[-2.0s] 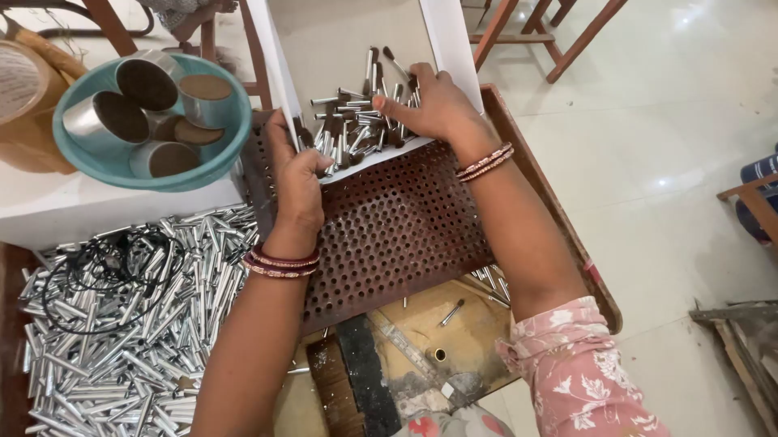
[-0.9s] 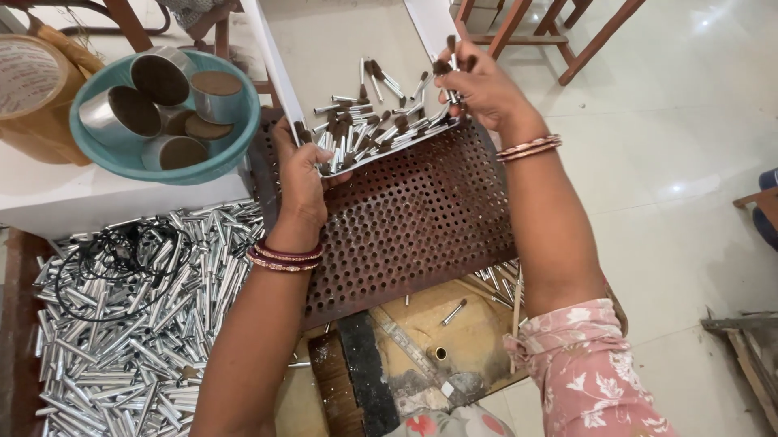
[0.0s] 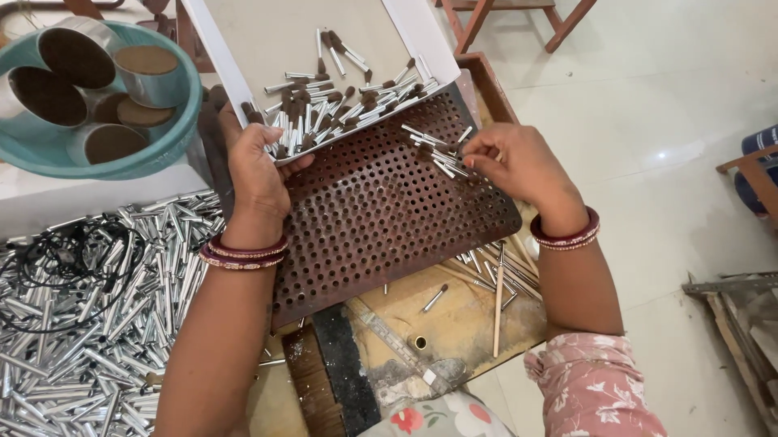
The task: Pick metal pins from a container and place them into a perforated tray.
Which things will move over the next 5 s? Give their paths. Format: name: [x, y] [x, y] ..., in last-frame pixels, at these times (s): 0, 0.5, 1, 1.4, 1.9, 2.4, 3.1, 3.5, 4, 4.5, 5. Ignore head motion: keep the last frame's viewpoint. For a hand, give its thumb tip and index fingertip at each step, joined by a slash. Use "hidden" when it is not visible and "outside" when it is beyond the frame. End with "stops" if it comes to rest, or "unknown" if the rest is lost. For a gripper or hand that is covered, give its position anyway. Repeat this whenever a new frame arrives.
white cardboard box: [319, 55] [320, 59] [318, 63] [321, 72] [322, 69] stops
brush-tipped metal pin: hidden [447, 164] [478, 176] [514, 201] [507, 200] hidden hidden hidden hidden hidden hidden
brush-tipped metal pin: hidden hidden hidden hidden hidden hidden [430, 157] [415, 171] hidden hidden hidden
brush-tipped metal pin: hidden hidden hidden hidden hidden hidden hidden hidden hidden [435, 153] [424, 164]
right hand: [468, 163]/[467, 153] [463, 167]/[456, 155] [497, 173]/[496, 165] [532, 202]/[534, 191] [514, 191]/[526, 195] [487, 181]/[511, 202] [440, 164]/[446, 157] [422, 165]/[429, 157] [400, 156]/[430, 154] [450, 154]/[456, 150] [424, 161]/[438, 157]

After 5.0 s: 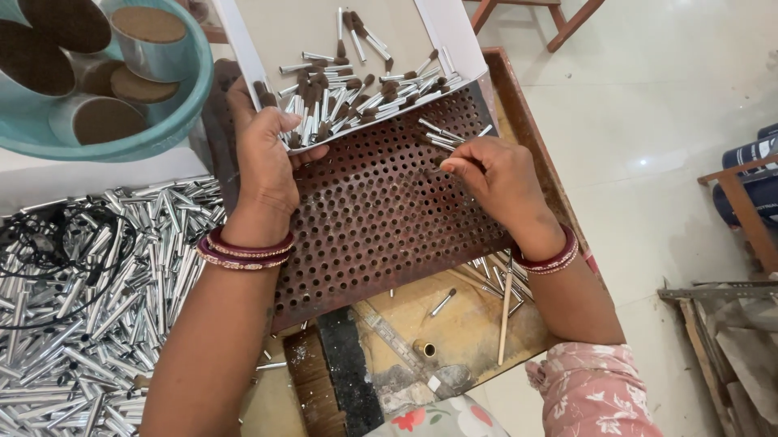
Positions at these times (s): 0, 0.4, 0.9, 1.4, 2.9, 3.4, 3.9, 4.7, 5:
right hand: [443, 163]/[457, 159] [451, 149]/[460, 146] [470, 165]/[475, 160] [432, 174]/[466, 171] [469, 174]/[469, 167] [456, 177]/[467, 175] [442, 174]/[466, 176] [472, 167]/[473, 159] [454, 163]/[475, 167]

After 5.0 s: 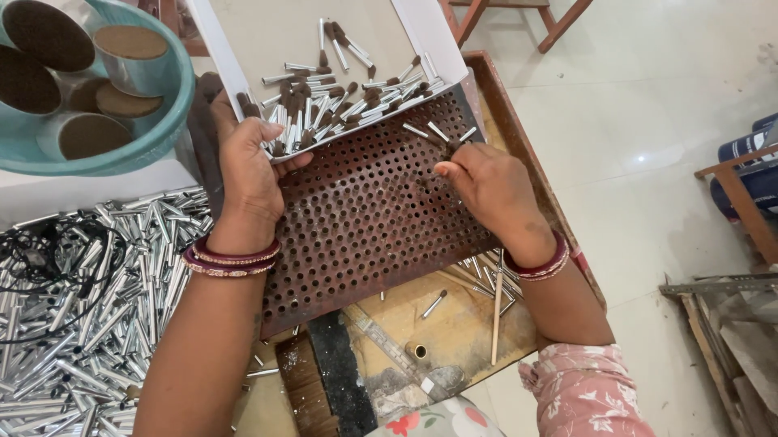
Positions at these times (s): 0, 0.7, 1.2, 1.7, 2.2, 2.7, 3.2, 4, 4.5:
brush-tipped metal pin: [419, 132] [429, 154] [436, 168] hidden hidden hidden hidden hidden hidden
brush-tipped metal pin: hidden hidden hidden hidden [466, 169] [439, 190] hidden hidden hidden
brush-tipped metal pin: [440, 134] [440, 134] [440, 134] [440, 134] [440, 134] [440, 134] [440, 127] [429, 180] [413, 184]
left hand: [268, 128]/[243, 83] [258, 118]/[278, 110] [264, 121]/[277, 106] [268, 123]/[246, 84] [265, 125]/[245, 85] [266, 125]/[245, 84] [258, 121]/[280, 109] [267, 122]/[248, 84] [268, 123]/[251, 85]
right hand: [438, 166]/[458, 169] [437, 132]/[421, 109] [452, 165]/[454, 159] [430, 148]/[452, 153] [466, 169]/[472, 166] [445, 186]/[463, 183] [440, 135]/[456, 137] [443, 175]/[445, 165] [420, 176]/[439, 172]

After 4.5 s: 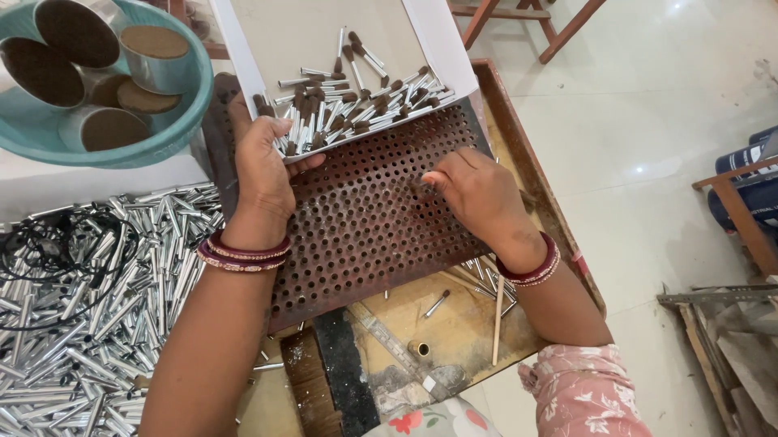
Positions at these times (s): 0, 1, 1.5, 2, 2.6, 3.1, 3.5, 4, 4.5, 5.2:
white cardboard box: [337, 59] [343, 51] [331, 57] [342, 63] [345, 64] [345, 65] [345, 64] [357, 42] [363, 48] [342, 35]
large bunch of brush-tipped metal pins: hidden hidden hidden hidden hidden hidden hidden [312, 115] [315, 134] [442, 1]
brush-tipped metal pin: hidden [504, 164] [494, 143] [435, 192] [421, 192] [431, 196] hidden hidden hidden hidden
left hand: [278, 123]/[263, 85] [277, 124]/[292, 112] [267, 124]/[285, 111] [279, 124]/[268, 93] [283, 128]/[267, 89] [283, 128]/[265, 87] [285, 128]/[267, 88] [295, 137]/[269, 75] [283, 105]/[286, 89] [265, 98]/[276, 90]
right hand: [426, 178]/[444, 175] [509, 169]/[513, 162] [515, 140]/[511, 134] [450, 193]/[448, 185] [429, 177]/[450, 179] [442, 191]/[445, 182] [420, 185]/[442, 178] [397, 113]/[396, 60] [326, 125]/[300, 103] [419, 32]/[423, 40]

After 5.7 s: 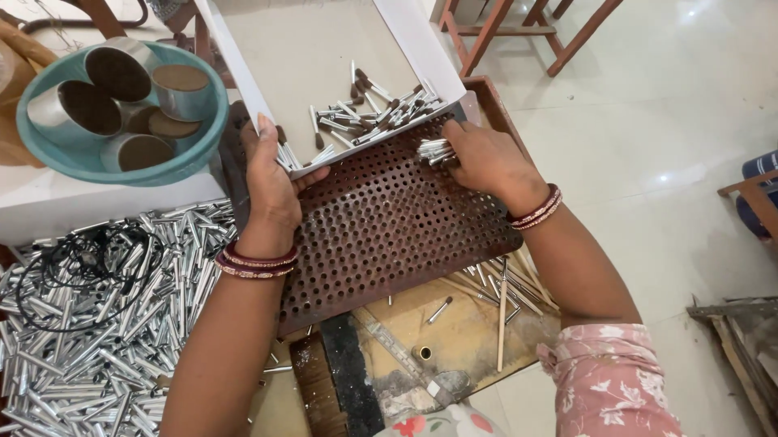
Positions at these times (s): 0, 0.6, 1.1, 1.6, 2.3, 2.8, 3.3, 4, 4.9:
white cardboard box: [331, 63] [332, 72] [332, 82] stops
brush-tipped metal pin: hidden [455, 165] [443, 191] [435, 208] hidden hidden hidden hidden hidden
brush-tipped metal pin: hidden hidden hidden hidden [427, 178] [433, 209] hidden hidden hidden
left hand: [260, 121]/[274, 113] [260, 118]/[279, 112] [262, 119]/[293, 114] [262, 119]/[295, 115] [263, 119]/[274, 109] [264, 117]/[274, 109] [264, 117]/[273, 107] [260, 116]/[286, 111] [259, 118]/[272, 107]
right hand: [462, 166]/[452, 140] [454, 174]/[457, 155] [454, 196]/[449, 189] [446, 203]/[447, 198] [454, 195]/[442, 184] [450, 207]/[449, 197] [410, 211]/[434, 200] [470, 179]/[470, 174] [438, 199]/[458, 197]

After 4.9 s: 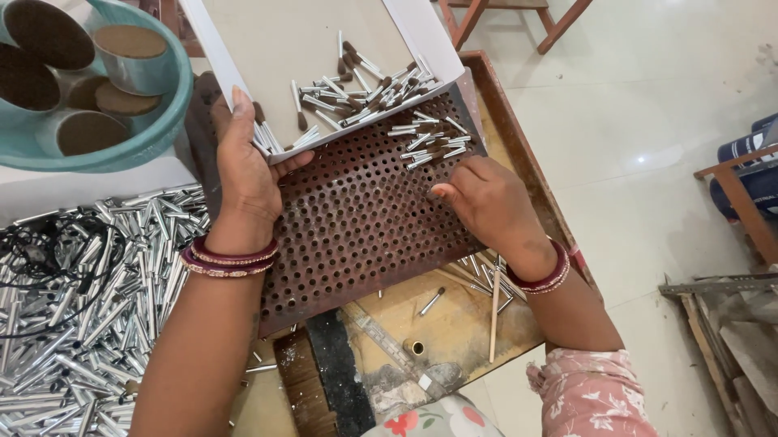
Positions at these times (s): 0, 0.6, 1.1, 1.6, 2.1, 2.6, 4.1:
brush-tipped metal pin: hidden [457, 155] [460, 187] [445, 208] hidden hidden hidden
brush-tipped metal pin: hidden hidden hidden hidden [412, 162] [429, 172] hidden
left hand: [234, 95]/[249, 82] [235, 93]/[247, 82] [230, 95]/[265, 93] [230, 94]/[264, 90] [235, 94]/[248, 83] stops
right hand: [435, 190]/[457, 187] [459, 164]/[460, 151] [469, 185]/[473, 176] [451, 203]/[459, 196] [428, 159]/[413, 145] [448, 186]/[442, 156] [436, 166]/[424, 141]

